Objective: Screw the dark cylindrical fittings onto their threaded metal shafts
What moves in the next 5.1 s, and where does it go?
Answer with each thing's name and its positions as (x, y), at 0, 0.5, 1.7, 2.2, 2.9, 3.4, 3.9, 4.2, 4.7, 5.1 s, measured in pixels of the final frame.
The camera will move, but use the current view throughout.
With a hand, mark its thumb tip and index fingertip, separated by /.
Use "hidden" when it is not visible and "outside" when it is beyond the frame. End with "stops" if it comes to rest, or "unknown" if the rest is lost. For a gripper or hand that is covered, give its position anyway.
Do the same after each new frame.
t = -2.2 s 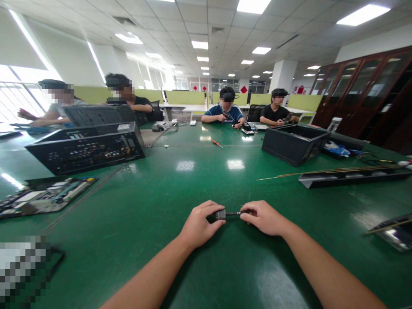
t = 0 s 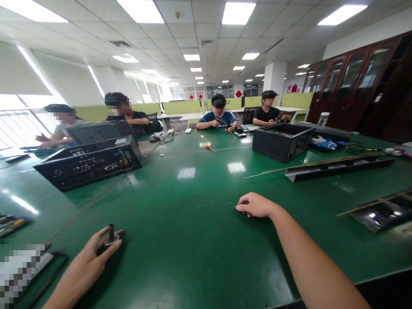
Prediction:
dark cylindrical fitting with silver collar and threaded shaft: (111, 238) (105, 245) (105, 245) (146, 230) (186, 215) (212, 219) stops
left hand: (119, 235)/(113, 233) (171, 221)/(167, 205) unknown
right hand: (235, 210)/(238, 213) (237, 216)/(233, 210) (242, 219)/(228, 209) (240, 219)/(227, 209) (229, 224)/(221, 212) (219, 228)/(220, 221) (218, 224)/(217, 225) stops

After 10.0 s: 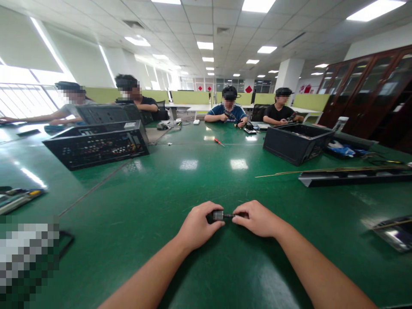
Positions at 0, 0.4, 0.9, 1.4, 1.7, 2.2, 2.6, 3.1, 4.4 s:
dark cylindrical fitting with silver collar and threaded shaft: (220, 215) (220, 215) (220, 215) (219, 214) (219, 214) (217, 212) (217, 212) (217, 211) (138, 212)
left hand: (222, 223)/(225, 212) (222, 223)/(225, 212) (222, 222)/(225, 212) (221, 221)/(224, 211) (220, 220)/(223, 210) (219, 219)/(222, 209) (218, 218)/(222, 208) (218, 218)/(221, 208) (138, 220)/(138, 211)
right hand: (234, 220)/(232, 222) (234, 219)/(233, 222) (235, 219)/(234, 223) (234, 219)/(234, 221) (235, 218)/(235, 221) (237, 217)/(235, 219) (237, 217)/(235, 219) (239, 217)/(238, 220) (254, 213)/(251, 213)

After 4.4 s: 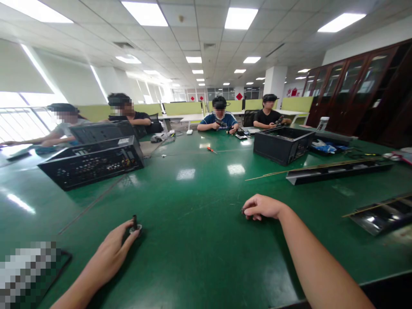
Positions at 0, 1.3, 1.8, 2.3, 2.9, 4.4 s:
dark cylindrical fitting with silver collar and threaded shaft: (135, 227) (134, 228) (134, 228) (132, 229) (207, 220) (207, 228)
right hand: (244, 216)/(243, 216) (240, 232)/(225, 223) (239, 232)/(225, 223) (239, 233)/(224, 222) (218, 242)/(212, 219) (218, 234)/(213, 231)

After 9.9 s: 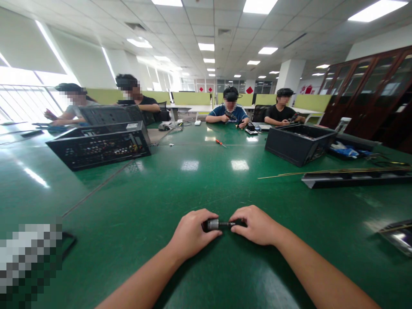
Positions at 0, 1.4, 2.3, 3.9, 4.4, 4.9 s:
right hand: (233, 229)/(228, 226) (232, 226)/(230, 224) (233, 226)/(231, 224) (246, 212)/(245, 212) (243, 214)/(241, 212) (241, 222)/(235, 218)

